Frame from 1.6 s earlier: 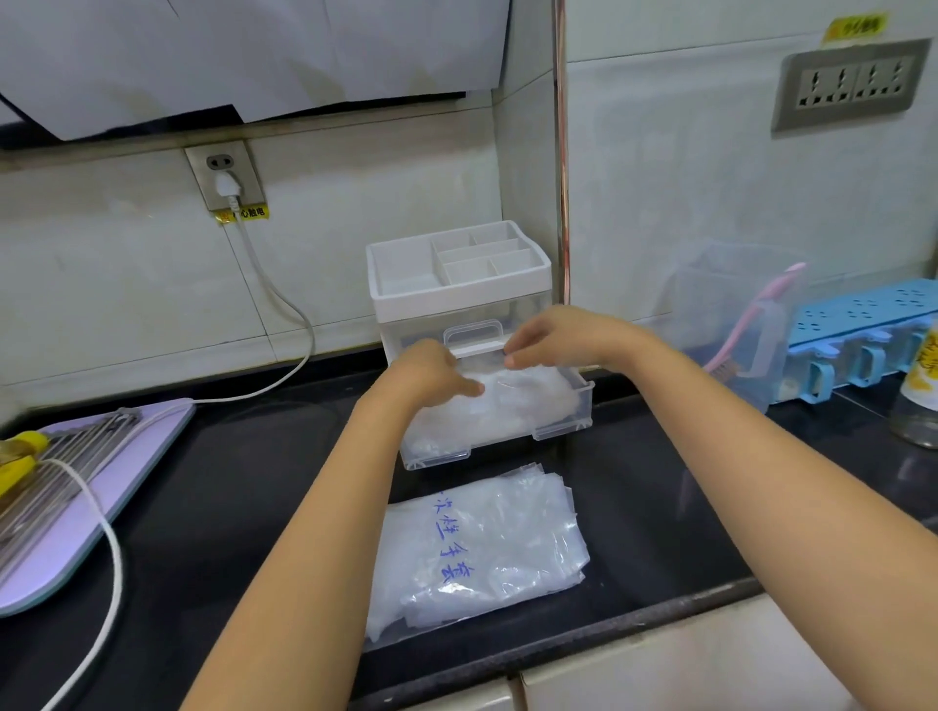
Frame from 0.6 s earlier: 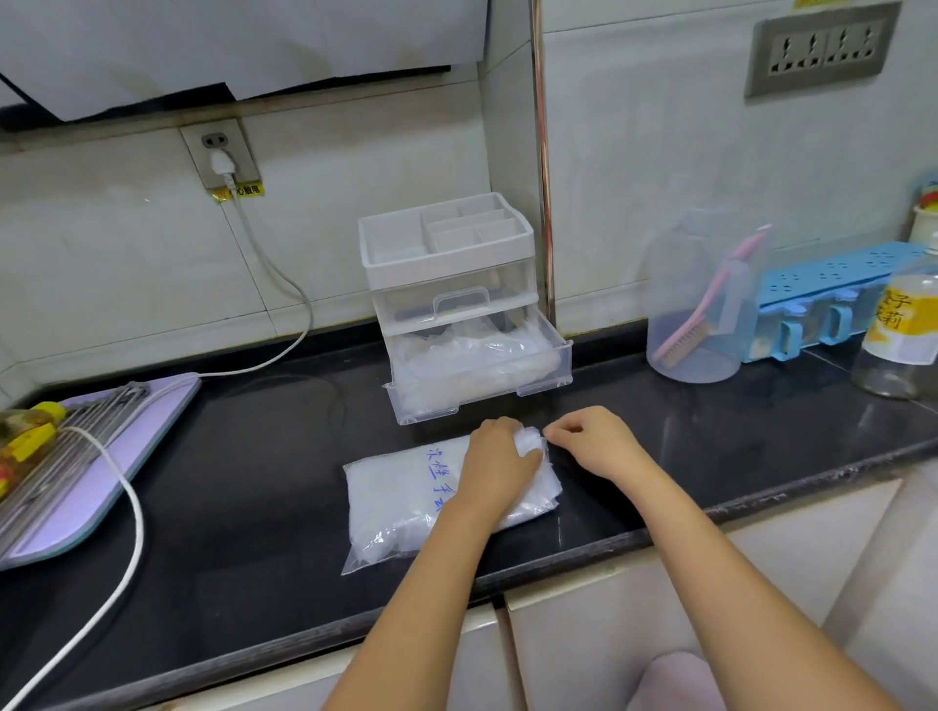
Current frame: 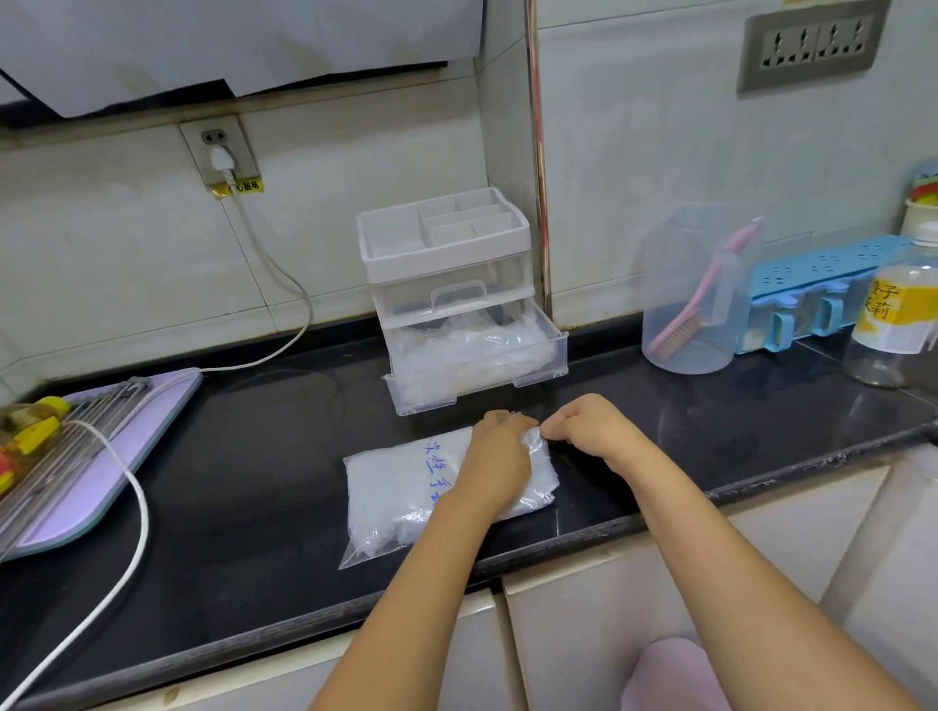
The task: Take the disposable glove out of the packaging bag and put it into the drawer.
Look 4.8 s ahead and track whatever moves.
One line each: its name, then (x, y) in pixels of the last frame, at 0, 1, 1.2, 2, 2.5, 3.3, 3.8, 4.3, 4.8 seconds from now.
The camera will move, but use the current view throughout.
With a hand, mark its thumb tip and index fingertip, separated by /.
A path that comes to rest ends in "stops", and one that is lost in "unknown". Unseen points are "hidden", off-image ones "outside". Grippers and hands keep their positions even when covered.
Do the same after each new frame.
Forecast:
clear disposable plastic glove: hidden (662, 365) (673, 363) (471, 278) (479, 278) (469, 339) (472, 358) (469, 349) hidden
left hand: (517, 442)/(535, 416) (568, 332)/(566, 316) (621, 307)/(626, 304) (436, 260)/(416, 264) (451, 314)/(443, 311) (474, 340)/(449, 370) (445, 367)/(446, 363) (464, 368)/(452, 352) (512, 370)/(511, 367)
right hand: (549, 435)/(547, 439) (616, 242)/(625, 261) (575, 240)/(583, 257) (510, 236)/(520, 224) (545, 278)/(533, 276) (485, 348)/(469, 353) (494, 364)/(460, 343) (476, 350)/(474, 320) (558, 370)/(557, 383)

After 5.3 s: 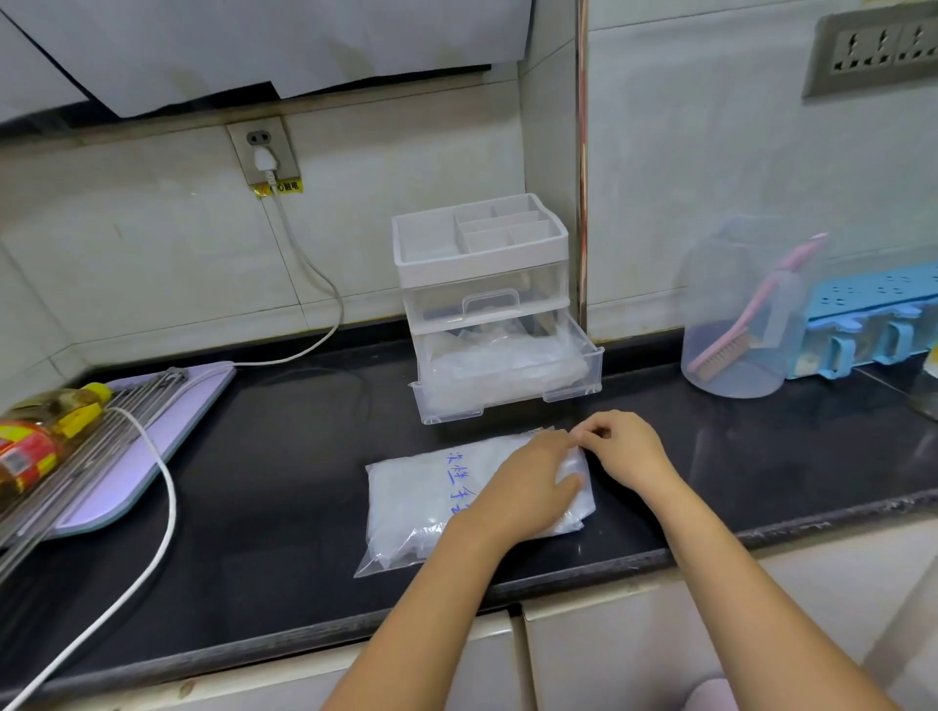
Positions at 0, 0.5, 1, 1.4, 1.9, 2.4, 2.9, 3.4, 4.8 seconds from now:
clear disposable plastic glove: hidden (603, 456) (668, 406) (672, 464) (644, 431) (532, 375) (494, 340) (487, 259) (484, 359)
left hand: (574, 470)/(576, 428) (572, 479)/(569, 446) (526, 442)/(553, 423) (614, 353)/(627, 380) (540, 394)/(534, 408) (481, 336)/(480, 344) (458, 282)/(445, 292) (449, 266)/(442, 259) (492, 304)/(497, 330)
right hand: (577, 430)/(567, 438) (648, 425)/(629, 430) (673, 261)/(655, 282) (551, 302)/(555, 322) (581, 324)/(635, 328) (572, 299)/(574, 303) (545, 297)/(547, 294) (560, 249)/(561, 240) (514, 374)/(515, 358)

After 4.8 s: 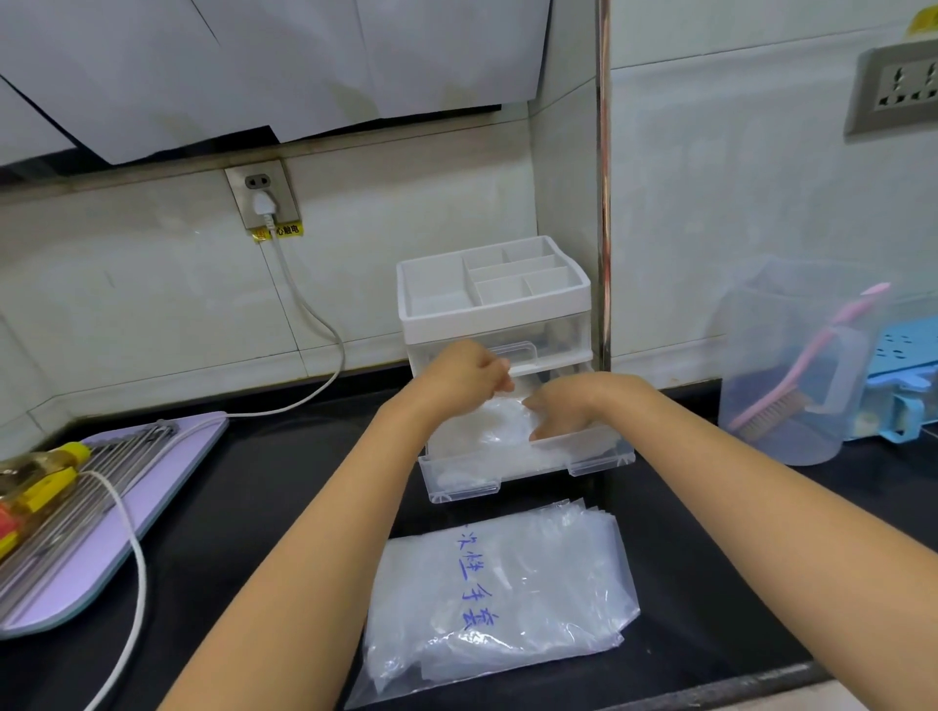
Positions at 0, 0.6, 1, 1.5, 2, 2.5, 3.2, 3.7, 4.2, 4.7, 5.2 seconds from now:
clear disposable plastic glove: hidden hidden hidden hidden (625, 575) (771, 533) (668, 512) (582, 496) (519, 312) (542, 412) (511, 415)
left hand: (508, 363)/(514, 390) (486, 445)/(484, 418) (535, 392)/(517, 385) (608, 546)/(614, 523) (590, 573)/(610, 538) (599, 566)/(594, 528) (608, 472)/(612, 506) (539, 451)/(529, 449) (470, 320)/(451, 323) (492, 434)/(481, 442) (490, 434)/(480, 443)
right hand: (532, 438)/(532, 416) (541, 436)/(514, 394) (606, 424)/(615, 420) (619, 561)/(639, 590) (654, 556)/(637, 567) (877, 445)/(850, 461) (696, 443)/(706, 442) (607, 411)/(600, 398) (587, 270)/(584, 259) (618, 384)/(598, 391) (522, 433)/(510, 434)

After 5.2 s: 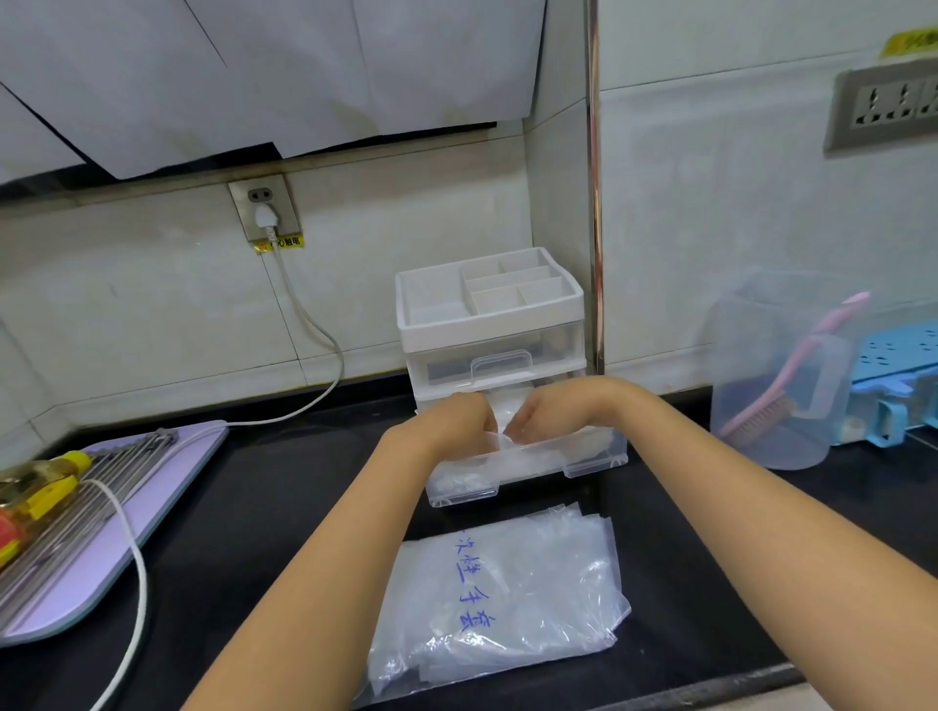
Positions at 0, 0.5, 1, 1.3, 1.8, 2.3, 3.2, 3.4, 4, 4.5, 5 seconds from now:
clear disposable plastic glove: hidden hidden hidden hidden hidden hidden (680, 505) (743, 536) (726, 546) (567, 514) (496, 303)
left hand: (487, 440)/(478, 449) (500, 429)/(483, 450) (485, 447)/(483, 434) (489, 446)/(484, 427) (549, 434)/(553, 432) (594, 555)/(583, 507) (570, 547)/(582, 512) (561, 512)/(572, 482) (647, 533)/(638, 540) (535, 500)/(527, 494) (456, 280)/(451, 283)
right hand: (518, 438)/(507, 440) (523, 433)/(498, 441) (538, 431)/(530, 421) (542, 399)/(546, 413) (636, 449)/(631, 473) (602, 526)/(596, 552) (772, 438)/(739, 444) (739, 395)/(740, 433) (661, 375)/(670, 410) (594, 432)/(604, 429) (557, 257)/(556, 249)

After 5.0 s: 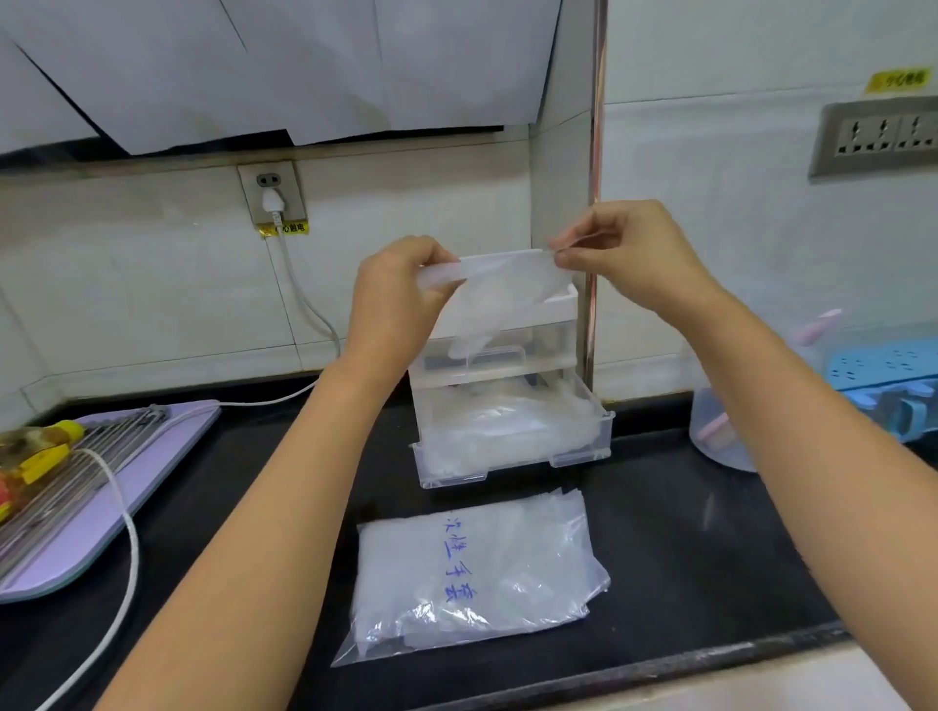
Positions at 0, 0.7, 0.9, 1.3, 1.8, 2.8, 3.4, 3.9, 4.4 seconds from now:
clear disposable plastic glove: (495, 296) (525, 406) (521, 420) (506, 421) (517, 415) (497, 419) hidden hidden hidden
left hand: (460, 272)/(455, 275) (496, 429)/(493, 418) (492, 431)/(485, 428) (513, 398)/(483, 427) (515, 432)/(517, 421) (465, 444)/(477, 391) (495, 399)/(490, 374) (556, 520)/(563, 506) (581, 545)/(589, 502)
right hand: (555, 257)/(555, 249) (590, 361)/(555, 375) (543, 385)/(503, 396) (537, 428)/(533, 420) (540, 431)/(539, 432) (522, 422)/(538, 410) (539, 366)/(552, 382) (598, 490)/(600, 512) (593, 513)/(578, 527)

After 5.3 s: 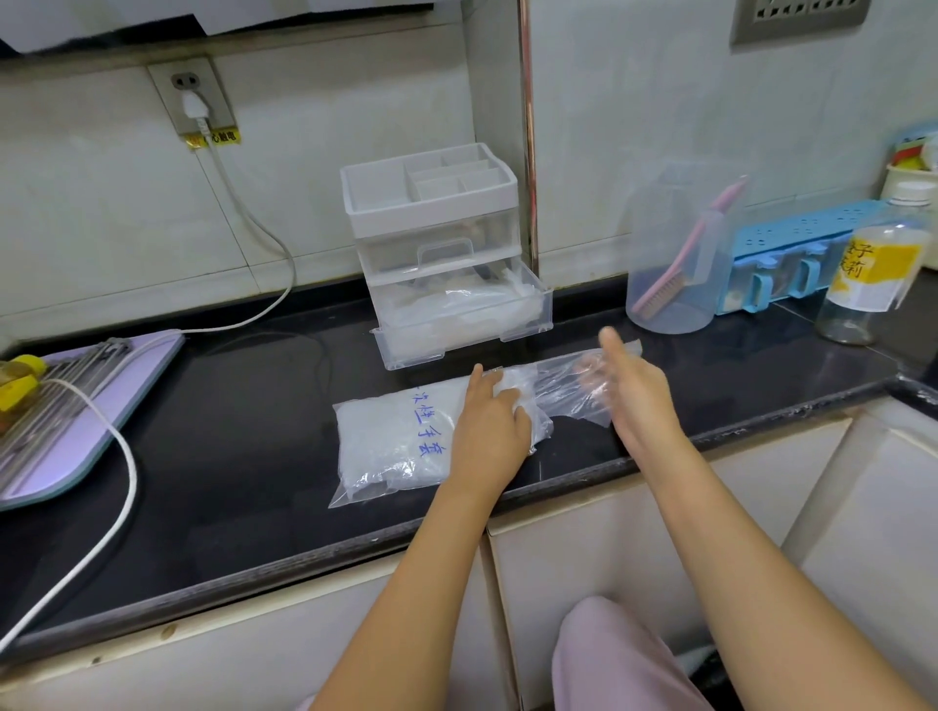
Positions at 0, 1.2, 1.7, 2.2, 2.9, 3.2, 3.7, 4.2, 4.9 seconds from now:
clear disposable plastic glove: (572, 386) (571, 353) (454, 246) (464, 257) (450, 307) (453, 316) (455, 312) (455, 308) hidden
left hand: (516, 399)/(516, 381) (513, 356)/(511, 362) (415, 207)/(403, 209) (436, 297)/(422, 288) (447, 310)/(439, 321) (455, 287)/(446, 308) (427, 317)/(427, 327) (442, 321)/(427, 318) (502, 350)/(497, 364)
right hand: (597, 337)/(586, 358) (551, 278)/(549, 277) (513, 183)/(514, 182) (529, 252)/(521, 251) (465, 313)/(458, 308) (461, 318)/(458, 305) (470, 316)/(452, 309) (467, 304)/(472, 307) (554, 336)/(557, 353)

